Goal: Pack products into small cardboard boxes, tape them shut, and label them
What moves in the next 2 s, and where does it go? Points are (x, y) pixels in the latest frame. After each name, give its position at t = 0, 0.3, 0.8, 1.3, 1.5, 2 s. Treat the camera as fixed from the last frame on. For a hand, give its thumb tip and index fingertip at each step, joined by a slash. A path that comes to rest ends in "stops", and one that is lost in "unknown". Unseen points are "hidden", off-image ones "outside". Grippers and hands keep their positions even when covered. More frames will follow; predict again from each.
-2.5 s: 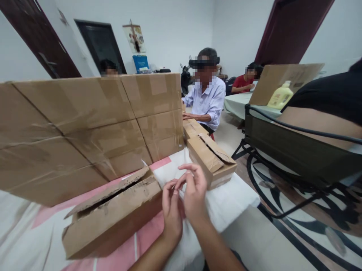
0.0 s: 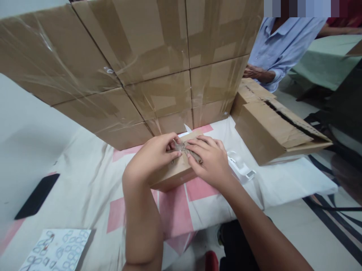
left hand: (180, 152)/(180, 148) (180, 147)/(179, 149) (177, 144)/(177, 143) (177, 150)/(177, 145) (175, 150)/(175, 146) (172, 142)/(177, 140)
right hand: (190, 154)/(185, 148) (190, 154)/(186, 148) (189, 154)/(186, 148) (189, 153)/(186, 148) (189, 155)/(180, 149) (190, 168)/(179, 171)

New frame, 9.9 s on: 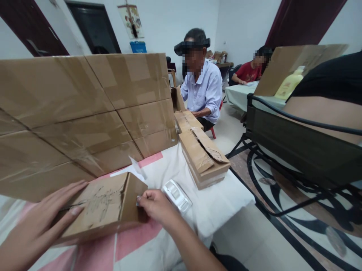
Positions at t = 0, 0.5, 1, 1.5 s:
right hand: (137, 199)/(144, 206) (138, 202)/(144, 204) (138, 215)/(133, 212) (139, 213)/(134, 198)

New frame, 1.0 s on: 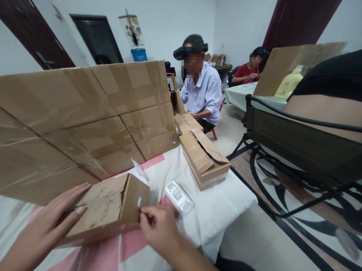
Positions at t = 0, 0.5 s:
right hand: (141, 215)/(136, 213) (142, 213)/(137, 199)

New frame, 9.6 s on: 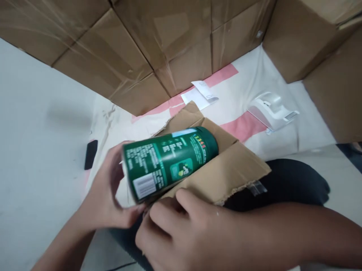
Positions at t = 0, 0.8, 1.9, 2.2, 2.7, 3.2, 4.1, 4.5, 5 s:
small cardboard box with torn flaps: (212, 166) (201, 144) (201, 172) (197, 176) (194, 177) (196, 160) (177, 145) stops
white tape dispenser: (273, 111) (273, 111) (273, 111) (273, 111) (273, 111) (273, 111) (285, 119) (278, 107) (279, 107)
green bottle: (169, 162) (212, 162) (207, 170) (198, 181) (189, 179) hidden hidden hidden hidden
strip of clear tape: hidden hidden hidden hidden hidden hidden hidden (296, 111) (293, 122)
left hand: (157, 202)/(147, 144) (184, 180)/(191, 158) (200, 176)/(231, 143) (191, 180)/(212, 154) (144, 172)/(127, 147) (169, 179)/(163, 151) (295, 150)/(316, 118) (298, 117)/(277, 81) (299, 116)/(277, 82)
right hand: (156, 238)/(160, 227) (224, 250)/(231, 241) (221, 157)/(237, 150) (231, 157)/(225, 149) (267, 170)/(224, 123) (244, 135)/(251, 104) (303, 88)/(287, 113) (293, 101)/(313, 112) (298, 124)/(317, 130)

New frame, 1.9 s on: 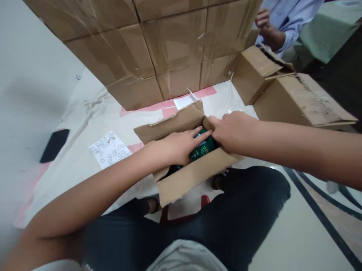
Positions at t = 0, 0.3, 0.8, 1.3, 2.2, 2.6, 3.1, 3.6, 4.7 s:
small cardboard box with torn flaps: (189, 154) (186, 157) (188, 148) (188, 139) (173, 130) (173, 130) (173, 130) (173, 130) (178, 131)
white tape dispenser: (235, 112) (235, 112) (235, 112) (235, 112) (241, 124) (238, 118) (239, 118) (242, 113) (243, 112)
green bottle: (195, 149) (188, 156) (185, 147) hidden hidden hidden hidden hidden hidden
strip of clear tape: hidden hidden hidden hidden hidden (249, 119) (248, 128) (260, 114) (192, 114)
left hand: (188, 158)/(212, 132) (181, 158)/(199, 139) (149, 140)/(141, 115) (165, 154)/(164, 129) (249, 141)/(257, 119) (250, 124)/(239, 100) (251, 124)/(239, 101) (264, 110)/(258, 109) (196, 115)/(190, 115)
right hand: (205, 143)/(216, 140) (212, 144)/(207, 138) (234, 132)/(210, 112) (221, 123)/(225, 105) (252, 106)/(244, 121) (247, 113)/(256, 120) (250, 130)/(260, 133) (261, 114)/(267, 126) (198, 121)/(192, 100)

